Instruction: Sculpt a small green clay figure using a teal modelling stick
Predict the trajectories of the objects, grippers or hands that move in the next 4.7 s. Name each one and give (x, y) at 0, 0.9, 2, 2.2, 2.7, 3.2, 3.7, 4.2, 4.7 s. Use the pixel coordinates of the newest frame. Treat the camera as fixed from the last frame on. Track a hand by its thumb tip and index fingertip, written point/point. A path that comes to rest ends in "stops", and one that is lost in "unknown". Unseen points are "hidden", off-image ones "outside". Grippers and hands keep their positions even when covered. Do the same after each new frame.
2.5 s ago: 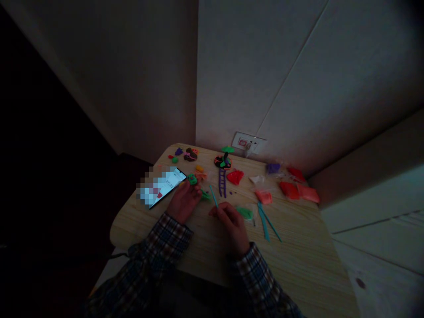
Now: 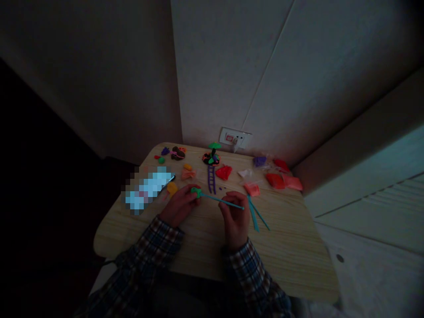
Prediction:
small green clay figure: (196, 191) (188, 186) (182, 182) (182, 182) (183, 182) stops
teal modelling stick: (222, 201) (216, 200) (204, 201) (205, 201) (204, 204) (205, 204) (208, 203) stops
left hand: (198, 194)/(197, 188) (191, 190)/(190, 185) (184, 184)/(181, 182) (183, 184)/(181, 182) (185, 185)/(183, 183) (185, 185)/(183, 182) (188, 187)/(184, 184) (189, 187)/(186, 185) (187, 186)/(184, 183)
right hand: (220, 202)/(227, 196) (224, 202)/(220, 209) (211, 206)/(205, 216) (211, 205)/(206, 209) (211, 208)/(206, 223) (206, 205)/(205, 207) (212, 207)/(213, 209) (215, 207)/(209, 215) (210, 205)/(211, 201)

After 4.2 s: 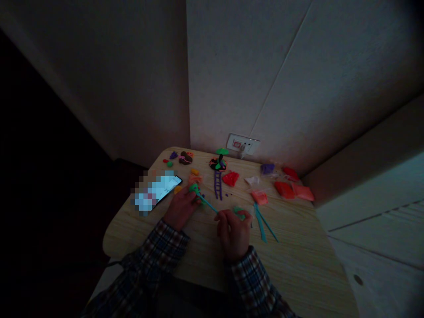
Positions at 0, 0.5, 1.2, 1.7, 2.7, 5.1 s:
small green clay figure: (194, 187) (193, 187) (195, 188) (194, 187) (193, 187) (237, 105)
teal modelling stick: (215, 210) (216, 208) (216, 209) (216, 208) (223, 208) (310, 107)
left hand: (196, 192)/(194, 189) (194, 191)/(191, 187) (197, 193)/(195, 188) (195, 191)/(193, 187) (193, 189)/(192, 188) (227, 104)/(232, 108)
right hand: (221, 213)/(215, 221) (217, 211)/(218, 206) (224, 213)/(218, 223) (221, 210)/(221, 211) (235, 212)/(234, 214) (315, 108)/(301, 112)

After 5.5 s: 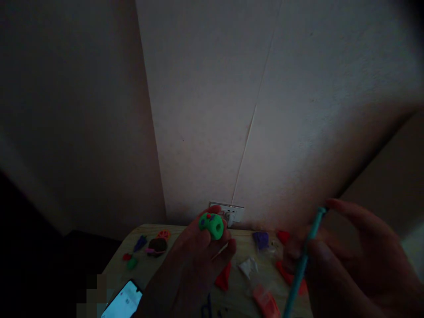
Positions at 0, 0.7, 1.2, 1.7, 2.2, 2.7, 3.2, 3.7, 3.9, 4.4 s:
small green clay figure: (212, 225) (225, 251) (228, 256) (227, 253) (226, 253) (236, 275) outside (231, 308) (229, 310) (229, 317)
teal modelling stick: (301, 268) (330, 237) (321, 253) (317, 276) (316, 269) hidden (284, 297) (277, 309) (273, 312) (272, 315)
left hand: (206, 233)/(215, 212) (227, 252)/(230, 225) (230, 254)/(230, 229) (233, 254)/(229, 228) (230, 250)/(227, 229) (248, 291)/(238, 252) outside/(237, 294) outside/(228, 294) outside/(229, 296) outside/(230, 301)
right hand: (322, 240)/(331, 205) (285, 243)/(268, 243) (261, 255)/(267, 250) (254, 262)/(268, 275) (269, 259)/(270, 258) (403, 301)/(405, 307) (271, 294)/(264, 292) (261, 299)/(256, 295) (257, 301)/(251, 296) (257, 304)/(250, 300)

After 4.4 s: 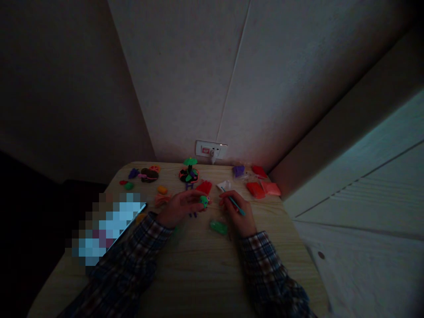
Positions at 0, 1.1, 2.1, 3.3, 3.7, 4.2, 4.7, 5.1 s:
small green clay figure: (203, 202) (208, 213) (210, 210) (197, 203) (197, 202) (196, 202) (197, 205) (197, 206)
teal modelling stick: (234, 203) (229, 201) (231, 198) (214, 190) (214, 189) (214, 190) stops
left hand: (205, 207)/(205, 197) (205, 209)/(210, 206) (209, 214)/(212, 205) (195, 209)/(200, 201) (195, 209)/(201, 200) (194, 207)/(201, 201) (196, 212)/(200, 203) (196, 213)/(202, 202)
right hand: (225, 199)/(220, 198) (228, 212)/(216, 195) (231, 193)/(231, 190) (212, 187)/(215, 186) (212, 188)/(216, 186) (213, 187)/(216, 186) (212, 189)/(216, 187) (211, 189)/(214, 188)

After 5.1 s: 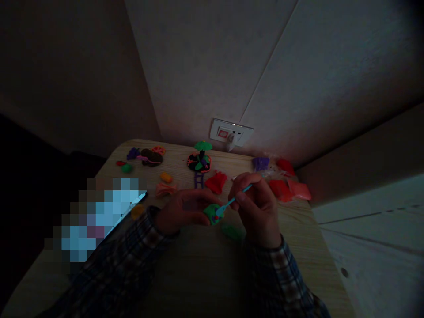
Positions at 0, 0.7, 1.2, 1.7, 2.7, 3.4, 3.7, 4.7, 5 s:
small green clay figure: (213, 214) (212, 211) (210, 198) (215, 197) (218, 200) (216, 198) (214, 199) (214, 201) (211, 196)
teal modelling stick: (238, 196) (247, 195) (236, 199) (224, 210) (226, 215) (229, 211) (236, 211) (262, 211) (293, 204)
left hand: (213, 227)/(219, 208) (213, 230)/(216, 204) (212, 211)/(209, 189) (216, 208)/(216, 189) (218, 211)/(220, 194) (216, 209)/(216, 192) (217, 210)/(216, 192) (219, 212)/(220, 196) (214, 207)/(212, 189)
right hand: (235, 192)/(240, 191) (250, 189)/(252, 186) (230, 196)/(229, 188) (219, 201)/(214, 191) (220, 207)/(215, 196) (226, 193)/(220, 192) unknown

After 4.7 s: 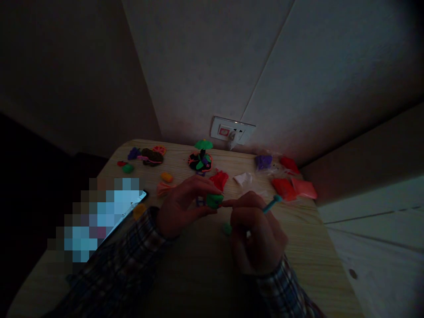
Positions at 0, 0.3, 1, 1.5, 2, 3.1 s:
small green clay figure: (214, 201) (211, 195) (209, 193) (212, 197) (212, 195) (208, 197)
teal modelling stick: (264, 211) (298, 204) (256, 192) (269, 191) (273, 197) (294, 198)
left hand: (219, 212)/(220, 196) (214, 207)/(212, 189) (211, 204)/(209, 185) (214, 208)/(213, 189) (212, 205)/(214, 185) (209, 207)/(211, 186)
right hand: (234, 223)/(227, 233) (248, 221)/(243, 223) (259, 188)/(252, 173) (280, 183)/(235, 183) (253, 196)/(242, 200) (279, 199)/(271, 200)

